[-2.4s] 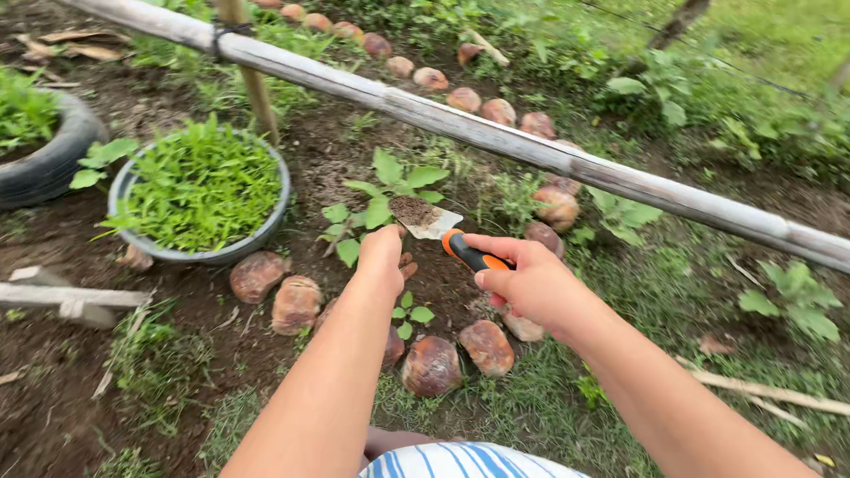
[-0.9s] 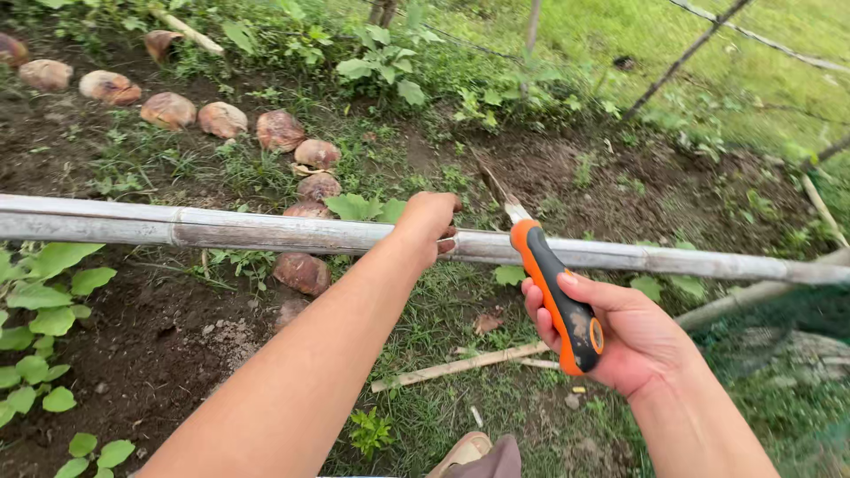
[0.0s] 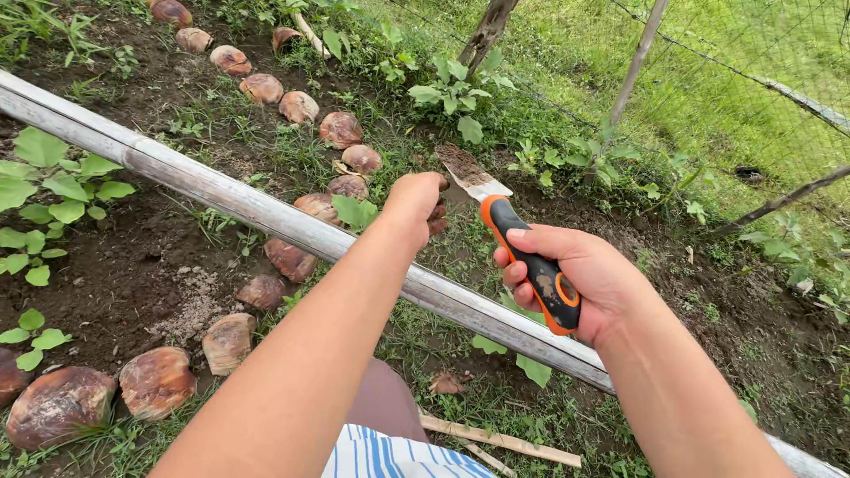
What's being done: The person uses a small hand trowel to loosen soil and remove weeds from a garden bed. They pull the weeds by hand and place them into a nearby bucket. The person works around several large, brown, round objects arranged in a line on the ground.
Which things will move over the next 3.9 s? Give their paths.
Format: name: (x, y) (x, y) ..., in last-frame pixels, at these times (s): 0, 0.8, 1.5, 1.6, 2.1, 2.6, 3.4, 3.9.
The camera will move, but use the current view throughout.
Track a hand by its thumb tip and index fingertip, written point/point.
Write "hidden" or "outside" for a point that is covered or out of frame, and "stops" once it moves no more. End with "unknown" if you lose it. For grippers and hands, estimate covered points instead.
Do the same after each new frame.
hand trowel with orange and black handle: (502, 219) (449, 101) (434, 87) (429, 77) (503, 61) (548, 11) outside outside
left hand: (444, 179)/(446, 182) (388, 142)/(384, 147) (341, 97)/(346, 106) (356, 92)/(356, 103) (457, 67)/(444, 75) (490, 23)/(479, 32) (448, 15)/(440, 24) (401, 14)/(401, 25)
right hand: (516, 232)/(505, 237) (453, 108)/(451, 115) (442, 88)/(438, 97) (438, 81)/(434, 88) (509, 73)/(495, 74) (551, 24)/(541, 25) outside outside

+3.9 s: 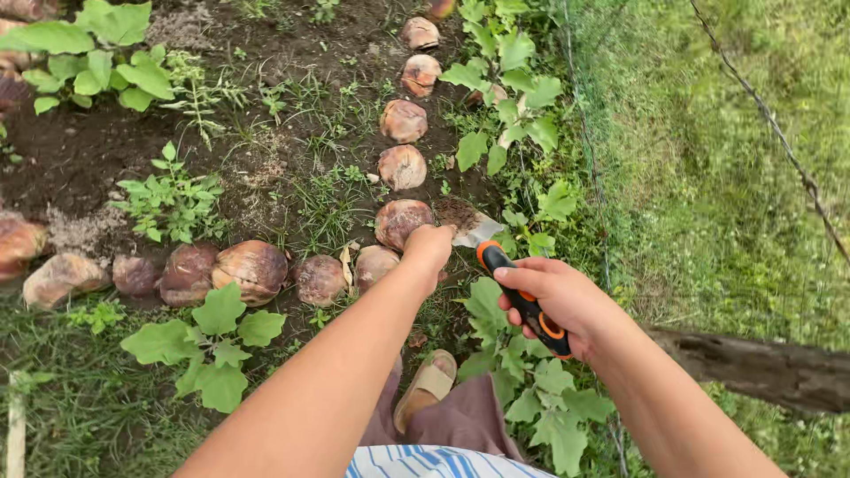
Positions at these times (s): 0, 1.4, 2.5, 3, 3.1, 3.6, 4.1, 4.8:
hand trowel with orange and black handle: (494, 258) (388, 206) (391, 210) (375, 212) (375, 215) (362, 231) (353, 233) (367, 220)
bunch of grassy weeds: hidden (333, 210) (333, 210) (314, 225) (311, 231) (319, 226) (333, 230) (334, 217)
left hand: (447, 228)/(445, 235) (353, 229)/(349, 230) (335, 244)/(334, 244) (318, 242)/(310, 242) (310, 243)/(296, 242) (314, 246)/(313, 246) (329, 245)/(327, 247) (327, 227)/(326, 220)
right hand: (500, 273)/(497, 278) (396, 210)/(394, 208) (405, 213)/(394, 208) (396, 213)/(379, 208) (393, 216)/(376, 210) (378, 234)/(359, 227) (375, 232)/(357, 232) (378, 225)/(361, 214)

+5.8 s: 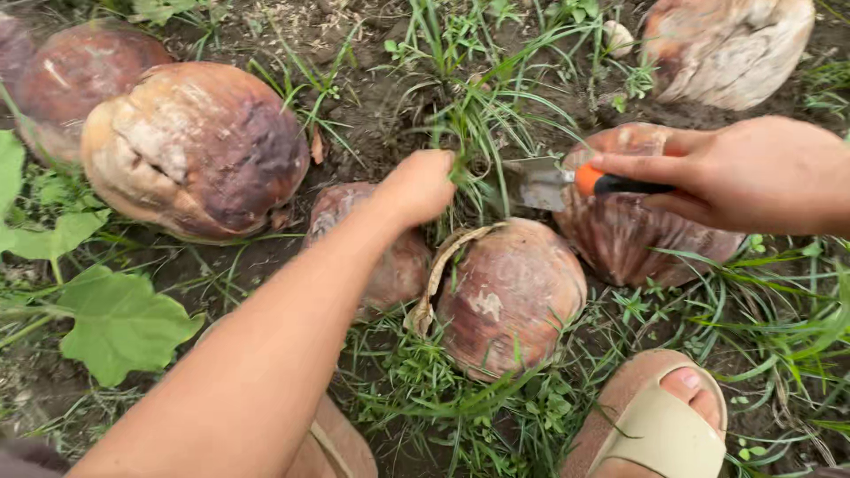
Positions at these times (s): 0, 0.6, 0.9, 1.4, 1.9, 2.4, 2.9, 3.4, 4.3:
hand trowel with orange and black handle: (584, 179) (673, 152) (737, 151) (727, 126) (642, 131) (707, 101) (635, 135) (595, 121) (540, 135)
bunch of grassy weeds: (467, 157) (457, 155) (516, 131) (518, 98) (544, 136) (546, 85) (508, 103) (503, 80) (474, 67)
left hand: (445, 169)/(444, 169) (433, 172)/(439, 163) (488, 168)/(498, 128) (512, 103)/(500, 114) (527, 154)/(527, 151) (509, 117)/(517, 93) (500, 158)/(498, 152) (478, 117)/(472, 93) (446, 96)/(437, 76)
right hand: (653, 204)/(599, 157) (768, 194)/(717, 137) (797, 179)/(749, 139) (797, 160)/(753, 113) (707, 169)/(664, 122) (778, 132)/(735, 98) (696, 166)/(660, 119) (634, 144)/(609, 113) (577, 158)/(556, 126)

